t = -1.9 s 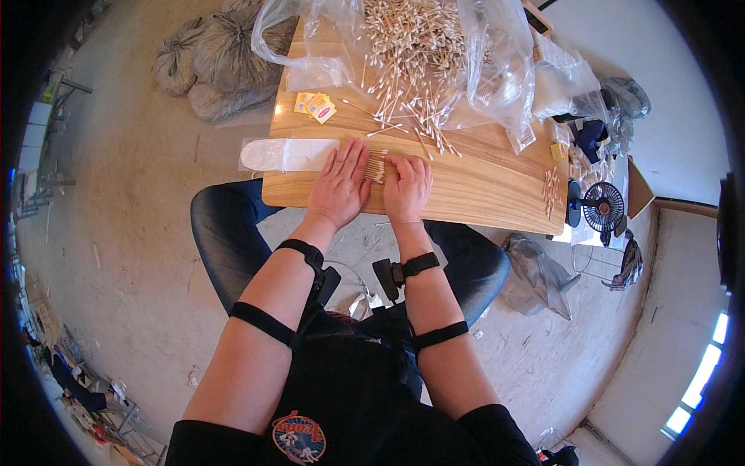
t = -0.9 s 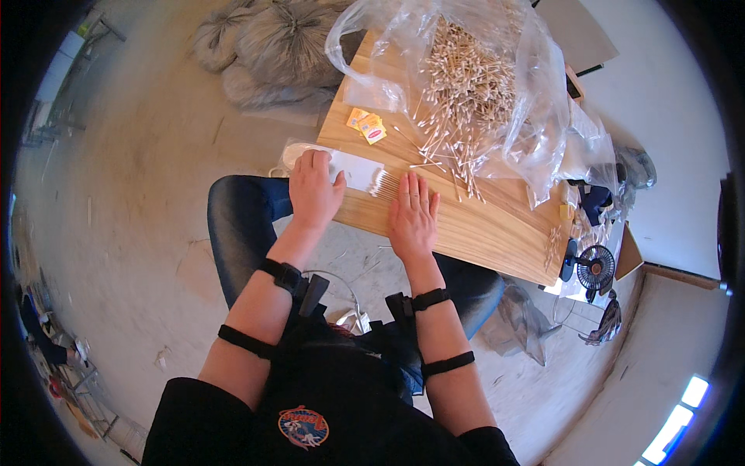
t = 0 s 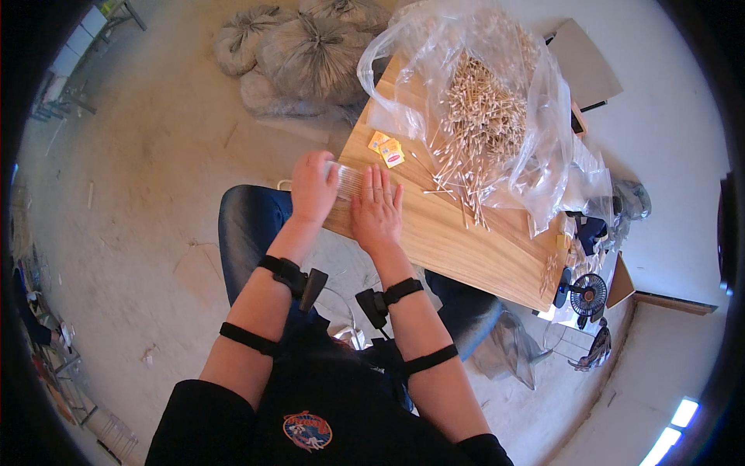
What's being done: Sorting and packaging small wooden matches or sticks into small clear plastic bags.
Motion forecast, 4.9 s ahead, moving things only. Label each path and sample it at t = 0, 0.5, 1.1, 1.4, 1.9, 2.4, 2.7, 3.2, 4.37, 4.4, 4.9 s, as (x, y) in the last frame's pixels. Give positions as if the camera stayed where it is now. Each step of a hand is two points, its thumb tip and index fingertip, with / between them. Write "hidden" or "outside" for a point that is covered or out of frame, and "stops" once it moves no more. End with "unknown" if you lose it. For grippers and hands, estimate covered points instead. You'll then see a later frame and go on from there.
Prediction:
small yellow paper label: (393, 157) (393, 157) (393, 155) (395, 157) (395, 165) (362, 185) (352, 185) (349, 174) (341, 178) stops
left hand: (337, 169)/(333, 163) (335, 151)/(323, 149) (339, 160)/(321, 144) (340, 162)/(323, 144) (339, 162)/(326, 143) (340, 160)/(326, 143) (340, 160)/(327, 143) (345, 162)/(326, 142) (407, 217)/(419, 191) (407, 217)/(420, 192) (402, 217)/(411, 199)
right hand: (354, 197)/(370, 169) (340, 203)/(372, 173) (390, 161)/(411, 152) (389, 160)/(410, 158) (405, 166)/(413, 165) (372, 186)/(379, 184) (364, 182)/(369, 179) (353, 176)/(361, 169) (430, 220)/(434, 214) stops

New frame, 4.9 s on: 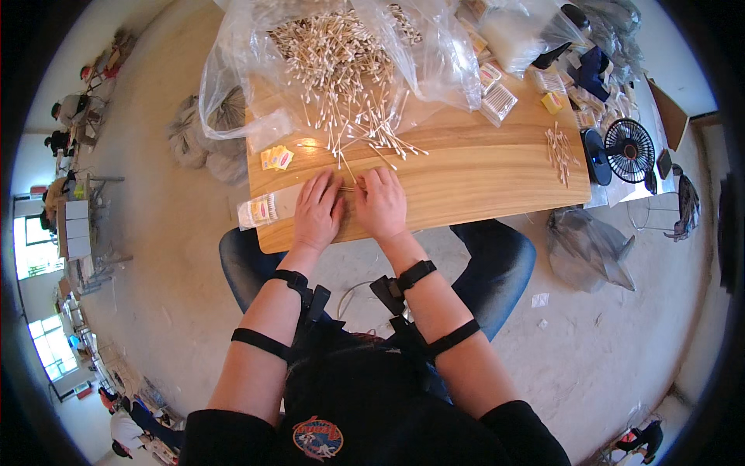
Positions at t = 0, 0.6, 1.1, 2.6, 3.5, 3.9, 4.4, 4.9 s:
left hand: (341, 200)/(338, 179) (337, 199)/(332, 182) (346, 201)/(340, 182) (340, 189)/(336, 174) (337, 177)/(339, 172) (315, 160)/(316, 140) (337, 197)/(343, 181) (339, 140)/(330, 137)
right hand: (356, 186)/(360, 180) (361, 186)/(361, 182) (393, 170)/(393, 164) (370, 180)/(371, 178) (374, 181)/(368, 179) (381, 186)/(373, 180) (348, 156)/(354, 147) (365, 177)/(368, 168)

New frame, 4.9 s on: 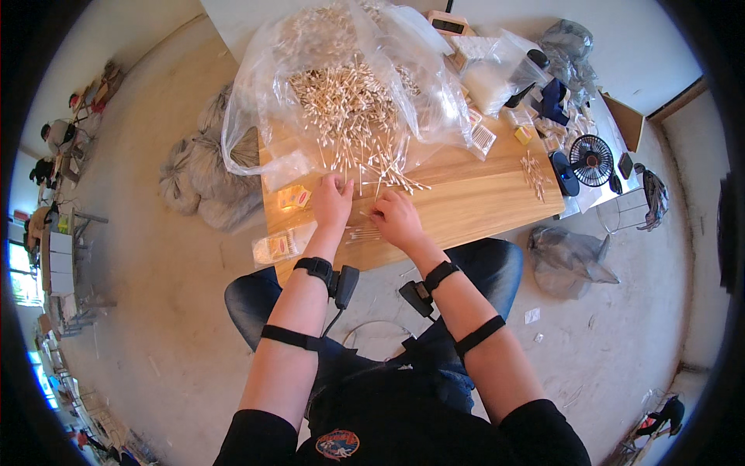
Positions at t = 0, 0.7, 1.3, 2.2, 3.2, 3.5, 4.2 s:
left hand: (348, 182)/(339, 179) (355, 190)/(349, 189) (351, 213)/(348, 210) (356, 219)/(354, 217) (370, 192)/(361, 191) (353, 206)/(351, 204) (363, 235)/(353, 213)
right hand: (374, 214)/(376, 206) (388, 205)/(391, 203) (384, 215)/(379, 208) (384, 214)/(382, 208) (391, 207)/(393, 205) (393, 207)/(393, 205) (435, 186)/(439, 184)

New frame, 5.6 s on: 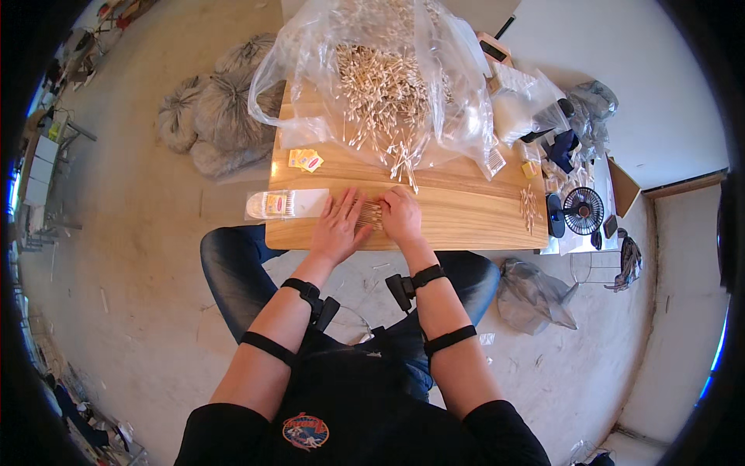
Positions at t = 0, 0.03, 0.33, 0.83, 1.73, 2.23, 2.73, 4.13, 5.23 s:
right hand: (383, 202)/(383, 201) (382, 203)/(382, 203) (374, 228)/(389, 198) (368, 219)/(375, 193) (388, 218)/(384, 219) (389, 218)/(382, 215) (390, 217)/(382, 213) (389, 213)/(383, 204) (379, 213)/(372, 200)

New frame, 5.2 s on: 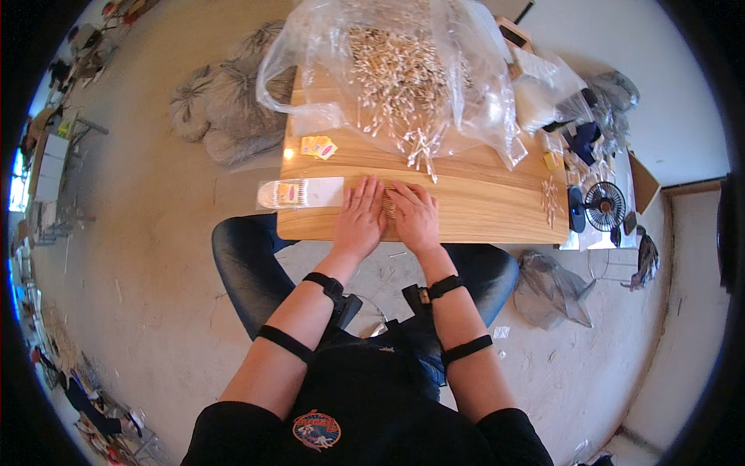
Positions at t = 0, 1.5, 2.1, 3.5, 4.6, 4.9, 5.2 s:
bunch of wooden cotton swabs: (388, 204) (315, 192) (312, 193) (296, 192) stops
left hand: (382, 212)/(379, 183) (282, 177)/(273, 171) (280, 174)/(278, 190) (387, 209)/(383, 180) (379, 206)/(373, 174) (385, 205)/(380, 172) (382, 208)/(379, 191)
right hand: (397, 206)/(391, 193) (330, 203)/(332, 175) (324, 213)/(337, 176) (412, 204)/(423, 185) (403, 195)/(405, 193) (409, 192)/(406, 188) (413, 190)/(414, 183)

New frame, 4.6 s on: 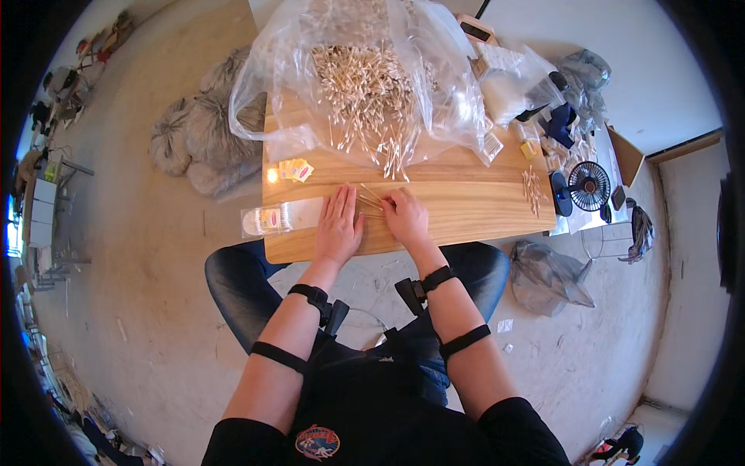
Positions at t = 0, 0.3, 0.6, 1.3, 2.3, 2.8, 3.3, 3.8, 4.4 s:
bunch of wooden cotton swabs: (370, 202) (372, 201) (373, 209) (374, 210) (367, 201) (367, 202) (370, 206) (379, 208) (386, 214)
left hand: (362, 216)/(351, 186) (367, 215)/(357, 183) (364, 218)/(359, 202) (360, 213)/(354, 195) (345, 197)/(343, 193) (346, 188)/(345, 183) (353, 197)/(348, 194) (374, 215)/(368, 187) (381, 223)/(380, 201)
right hand: (383, 203)/(385, 200) (389, 199)/(386, 195) (393, 196)/(393, 189) (396, 200)/(397, 196) (385, 194)/(385, 191) (386, 192)/(385, 191) (385, 191)/(385, 189) (386, 191)/(389, 186) (413, 192)/(420, 182)

